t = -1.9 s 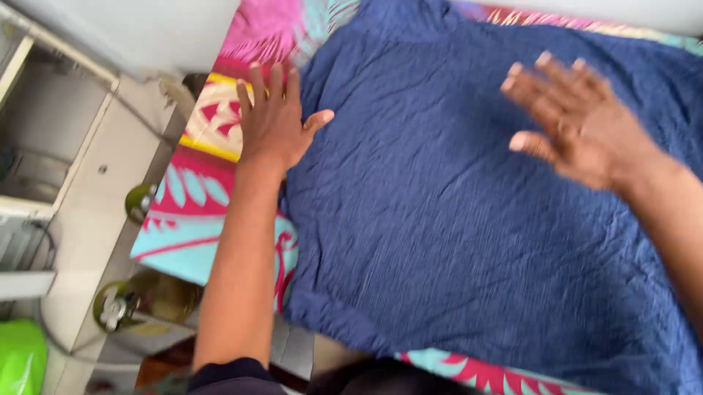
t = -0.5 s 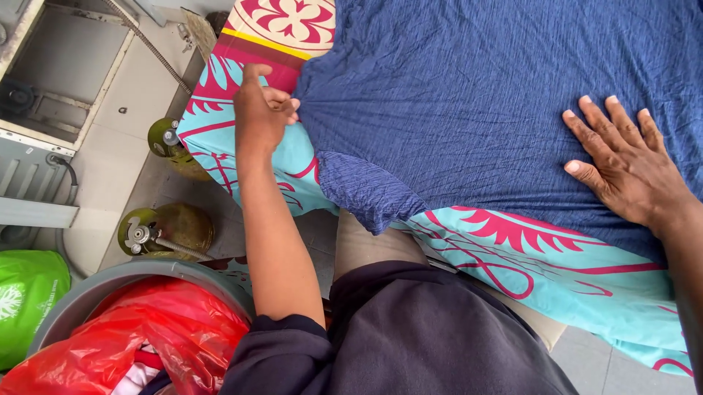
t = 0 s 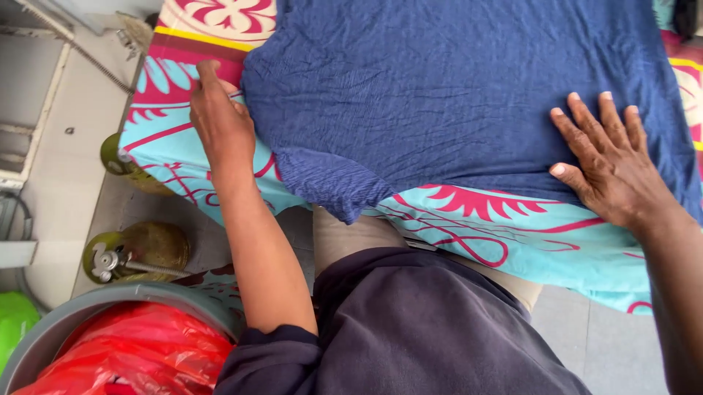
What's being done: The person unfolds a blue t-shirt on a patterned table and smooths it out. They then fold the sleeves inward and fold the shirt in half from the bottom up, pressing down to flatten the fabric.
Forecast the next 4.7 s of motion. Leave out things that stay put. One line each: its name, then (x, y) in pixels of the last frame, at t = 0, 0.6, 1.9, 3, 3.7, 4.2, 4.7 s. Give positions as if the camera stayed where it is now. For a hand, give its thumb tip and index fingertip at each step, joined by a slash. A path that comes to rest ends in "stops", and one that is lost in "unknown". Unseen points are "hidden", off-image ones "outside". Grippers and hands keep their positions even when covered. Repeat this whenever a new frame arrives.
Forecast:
blue t-shirt: (461, 82) (453, 89) (443, 89) (433, 49) (560, 50) (557, 66) (513, 53)
left hand: (233, 107)/(222, 67) (445, 178)/(441, 184) (513, 194)/(503, 193) outside unknown
right hand: (556, 171)/(554, 117) (554, 193)/(562, 181) (694, 169)/outside (695, 137)/outside (687, 148)/(682, 119) (701, 162)/(693, 129) (701, 138)/(698, 122)

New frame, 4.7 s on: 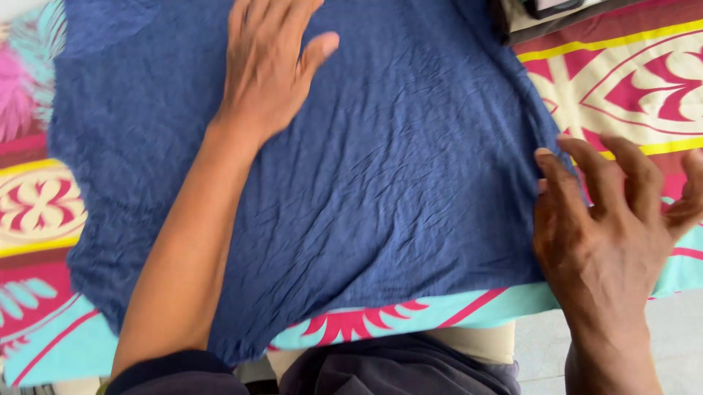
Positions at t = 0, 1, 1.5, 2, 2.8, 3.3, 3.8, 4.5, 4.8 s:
blue t-shirt: (308, 148) (260, 222) (272, 222) (272, 222) (272, 222) (278, 180) (267, 181) (301, 161) (305, 159)
right hand: (549, 169)/(536, 156) (429, 217)/(440, 147) (420, 224)/(428, 159) (432, 225)/(447, 157) (223, 376)/(198, 383) (203, 264)/(205, 271) (170, 330)/(156, 326) (139, 348)/(169, 345) outside/(155, 371)

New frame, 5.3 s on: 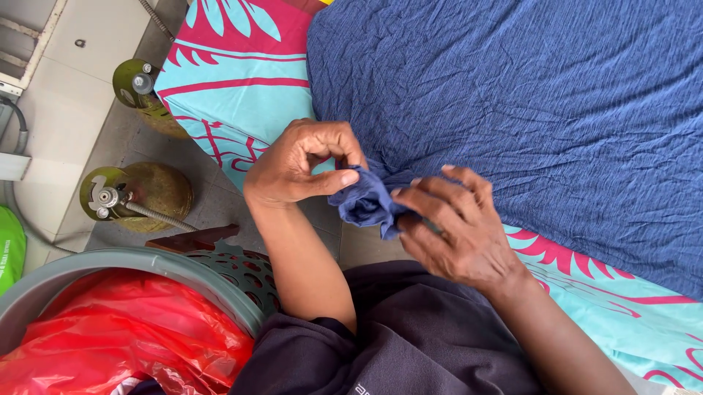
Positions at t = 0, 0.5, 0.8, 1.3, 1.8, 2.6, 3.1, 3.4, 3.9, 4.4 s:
blue t-shirt: (533, 104) (531, 102) (531, 102) (531, 102) (531, 102) (531, 102) (542, 80) (555, 72) (560, 71) (553, 81)
left hand: (355, 175)/(356, 171) (374, 126)/(358, 98) (353, 106)/(335, 76) (536, 210)/(537, 125) (540, 196)/(547, 96) (433, 170)/(416, 116) (464, 198)/(468, 185) (413, 178)/(425, 163) (366, 88)/(394, 90) (383, 167)/(392, 136)
right hand: (398, 223)/(403, 221) (413, 220)/(405, 216) (401, 248)/(387, 237) (582, 250)/(603, 181) (646, 216)/(688, 163) (663, 304)/(691, 259) (698, 244)/outside (686, 245)/(694, 221) outside outside

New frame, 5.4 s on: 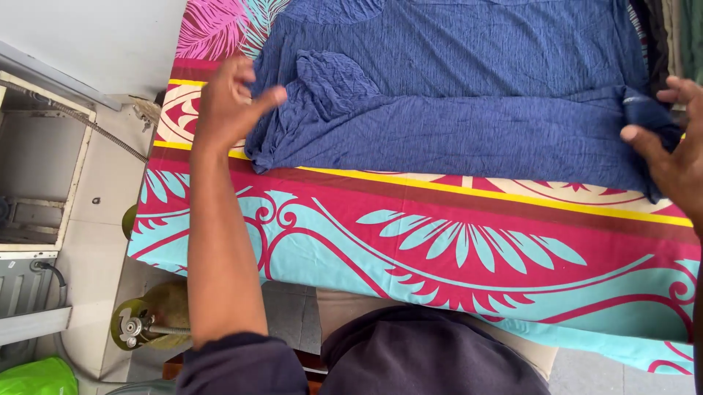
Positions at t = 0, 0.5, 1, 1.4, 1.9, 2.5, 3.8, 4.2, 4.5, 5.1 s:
blue t-shirt: (456, 88) (447, 91) (449, 97) (451, 92) (451, 92) (451, 92) (393, 59) (379, 80) (385, 85) (402, 91)
left hand: (281, 92)/(253, 62) (252, 136)/(248, 128) (273, 149)/(262, 114) (342, 141)/(329, 113) (389, 165)/(386, 119) (455, 178)/(454, 127) (292, 46)/(286, 32) (318, 78)/(308, 52) (293, 54)/(281, 42) (308, 100)/(289, 88)

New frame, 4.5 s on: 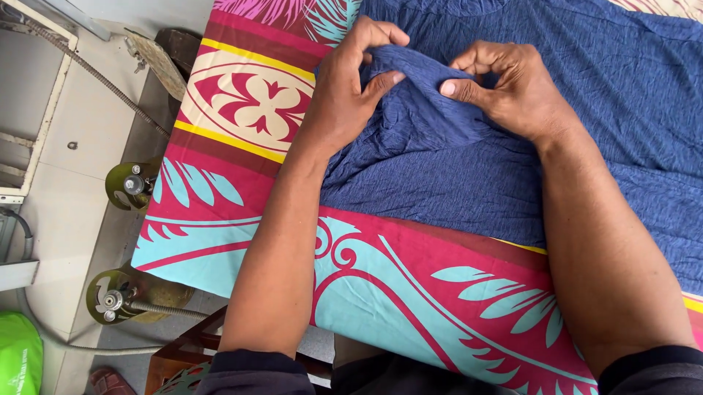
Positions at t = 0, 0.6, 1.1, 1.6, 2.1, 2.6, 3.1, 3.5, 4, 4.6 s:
blue t-shirt: (516, 137) (517, 137) (505, 139) (495, 135) (493, 137) (511, 130) (514, 134) (515, 137) (506, 131) (512, 139)
left hand: (404, 69)/(394, 52) (385, 116)/(368, 99) (396, 97)/(373, 78) (387, 89)/(367, 85) (364, 64)/(354, 74) (455, 112)/(437, 53) (460, 121)/(434, 52) (460, 117)/(432, 49) (303, 51)/(280, 21) (296, 174)/(304, 173)
right hand: (442, 88)/(447, 78) (495, 59)/(475, 34) (460, 49)/(473, 30) (471, 18)/(504, 58) (463, 29)/(498, 54) (487, 78)/(495, 60) (516, 41)/(529, 62) (513, 57)/(547, 47) (508, 60)/(528, 51) (507, 59)/(524, 51)

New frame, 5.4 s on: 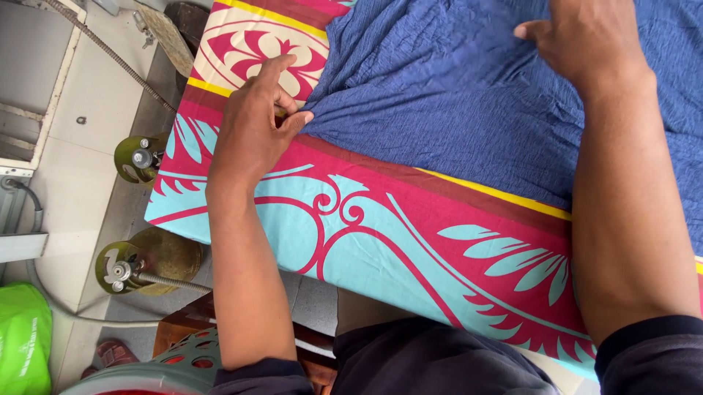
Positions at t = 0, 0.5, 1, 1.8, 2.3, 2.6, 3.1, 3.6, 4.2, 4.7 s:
blue t-shirt: (516, 99) (476, 98) (485, 105) (549, 88) (548, 89) (553, 93) (562, 101) stops
left hand: (310, 117)/(299, 60) (380, 136)/(363, 116) (385, 137)/(363, 101) (342, 134)/(383, 91) (350, 132)/(380, 96) (344, 124)/(375, 93) (383, 153)/(381, 119) (415, 99)/(405, 81) (449, 109)/(433, 81) (443, 166)/(452, 99)

